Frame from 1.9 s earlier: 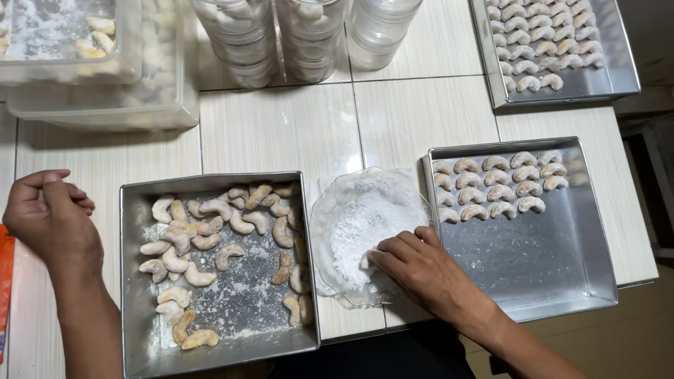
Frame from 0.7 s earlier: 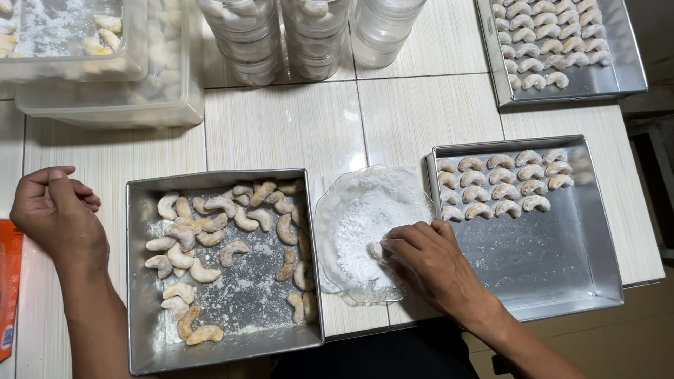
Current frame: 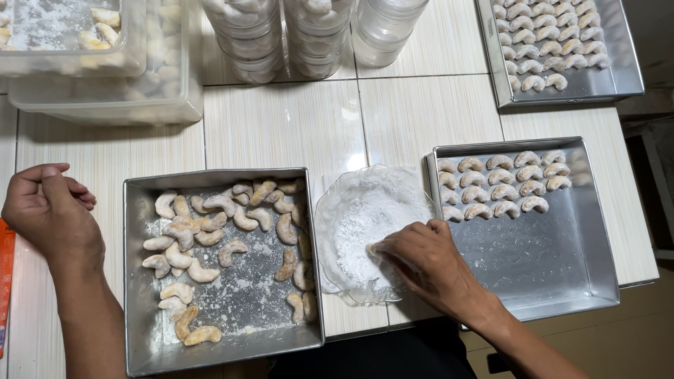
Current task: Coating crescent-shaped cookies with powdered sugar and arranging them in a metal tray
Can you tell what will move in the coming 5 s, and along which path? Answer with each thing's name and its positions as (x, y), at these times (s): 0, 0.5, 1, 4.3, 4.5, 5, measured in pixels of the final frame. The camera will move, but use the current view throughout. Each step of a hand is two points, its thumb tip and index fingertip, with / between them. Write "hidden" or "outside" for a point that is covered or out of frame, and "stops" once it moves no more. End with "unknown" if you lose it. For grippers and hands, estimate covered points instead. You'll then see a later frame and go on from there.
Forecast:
crescent-shaped cookie: (373, 251) (378, 230) (380, 229) (565, 209) stops
right hand: (381, 262)/(374, 251) (397, 238)/(388, 231) (389, 240)/(388, 225) (488, 221)/(481, 211) (409, 240)/(397, 238) (389, 253)/(382, 258)

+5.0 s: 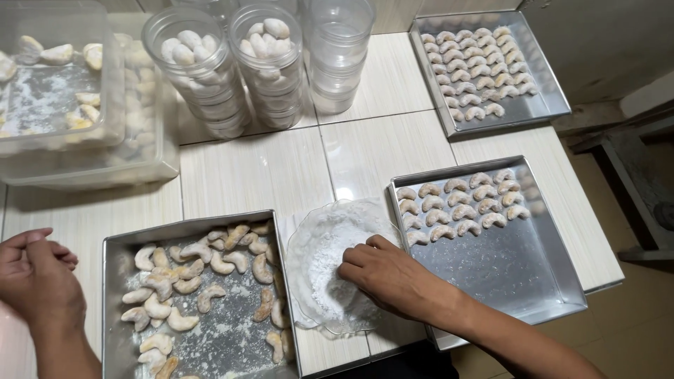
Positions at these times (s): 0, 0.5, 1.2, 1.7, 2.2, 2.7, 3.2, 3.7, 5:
crescent-shaped cookie: (220, 264) (220, 264) hidden hidden (328, 274) (355, 284) (340, 277) (328, 297) (340, 300)
left hand: (41, 241)/(47, 236) (43, 245)/(57, 233) (45, 238)/(60, 236) (44, 239)/(60, 237) (47, 247)/(60, 238) stops
right hand: (360, 276)/(354, 281) (318, 278)/(313, 277) (226, 281)/(221, 274) (233, 286)/(222, 285) (334, 279)/(320, 274) (370, 293)/(355, 280) (345, 287)/(337, 273) (336, 302)/(332, 299) (350, 310)/(344, 300)

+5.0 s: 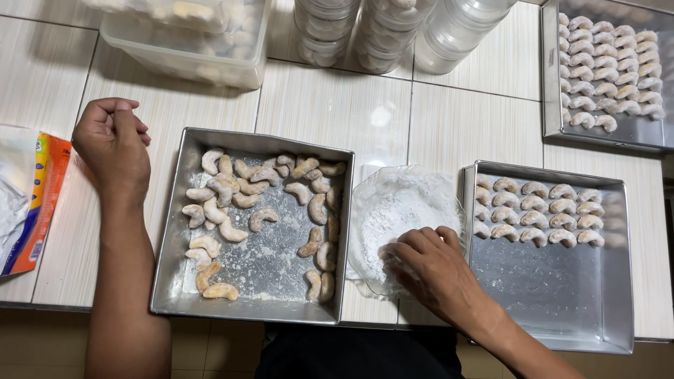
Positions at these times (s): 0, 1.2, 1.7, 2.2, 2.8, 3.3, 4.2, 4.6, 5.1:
crescent-shaped cookie: (384, 253) (388, 258) (387, 255) (385, 253) (389, 254) (390, 254) (394, 256) (401, 248) (403, 254)
right hand: (392, 265)/(388, 254) (403, 259)/(393, 257) (403, 266)/(385, 253) (407, 261)/(394, 250) (399, 261)/(395, 253) (405, 262)/(394, 252) (411, 267)/(398, 257) (423, 253)/(413, 246) (416, 259)/(409, 251)

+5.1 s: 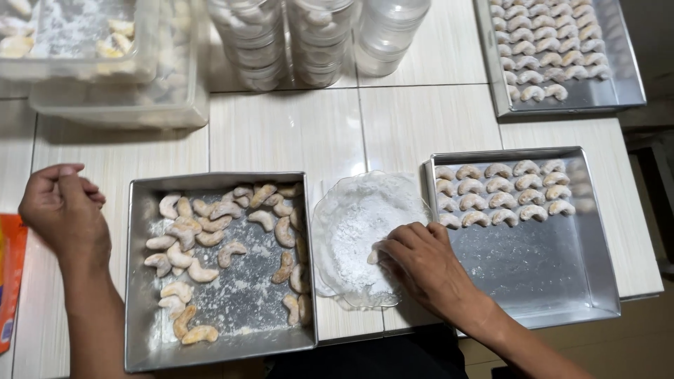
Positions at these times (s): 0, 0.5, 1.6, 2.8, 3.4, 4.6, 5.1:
crescent-shaped cookie: (374, 256) (376, 251) (415, 246) (444, 241) hidden hidden hidden
crescent-shaped cookie: (200, 276) (200, 276) (200, 276) (200, 276) (200, 276) (206, 270) (254, 289)
right hand: (387, 259)/(379, 252) (393, 249)/(383, 239) (426, 255)/(427, 234) (451, 251)/(451, 233) (414, 255)/(401, 250) (224, 279)/(219, 261) (265, 298)/(276, 287)

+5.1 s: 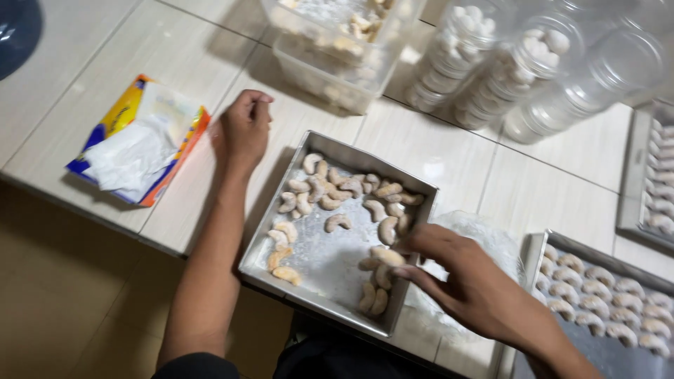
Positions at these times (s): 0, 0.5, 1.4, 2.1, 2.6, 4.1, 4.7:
crescent-shaped cookie: (388, 257) (454, 295) stops
right hand: (397, 268)/(400, 266) (465, 311)/(464, 298) (451, 301)/(450, 295) (448, 313)/(450, 292) (453, 308)/(453, 295) (471, 301)/(465, 301) (462, 300)/(466, 304)

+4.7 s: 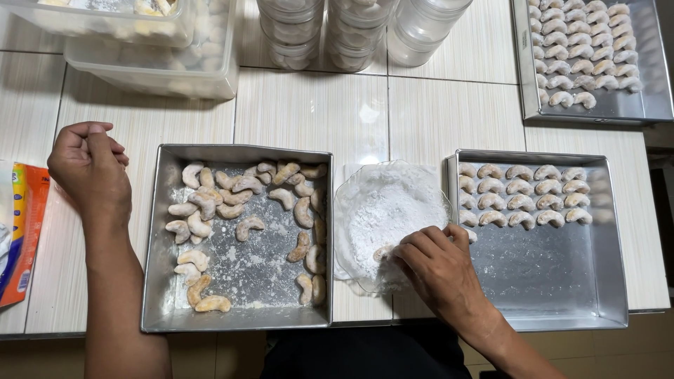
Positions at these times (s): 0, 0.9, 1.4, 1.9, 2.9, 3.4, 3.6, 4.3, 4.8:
crescent-shaped cookie: (383, 253) (381, 250) (382, 250) (387, 247) (390, 240) (385, 247) (387, 238) (398, 240) (401, 243)
right hand: (396, 254)/(401, 256) (408, 263)/(385, 246) (403, 260)/(390, 245) (400, 253)/(399, 246) (406, 250)/(408, 246) (393, 257)/(386, 243) (398, 249)/(389, 232) (403, 246)/(398, 233) (410, 242)/(403, 235)

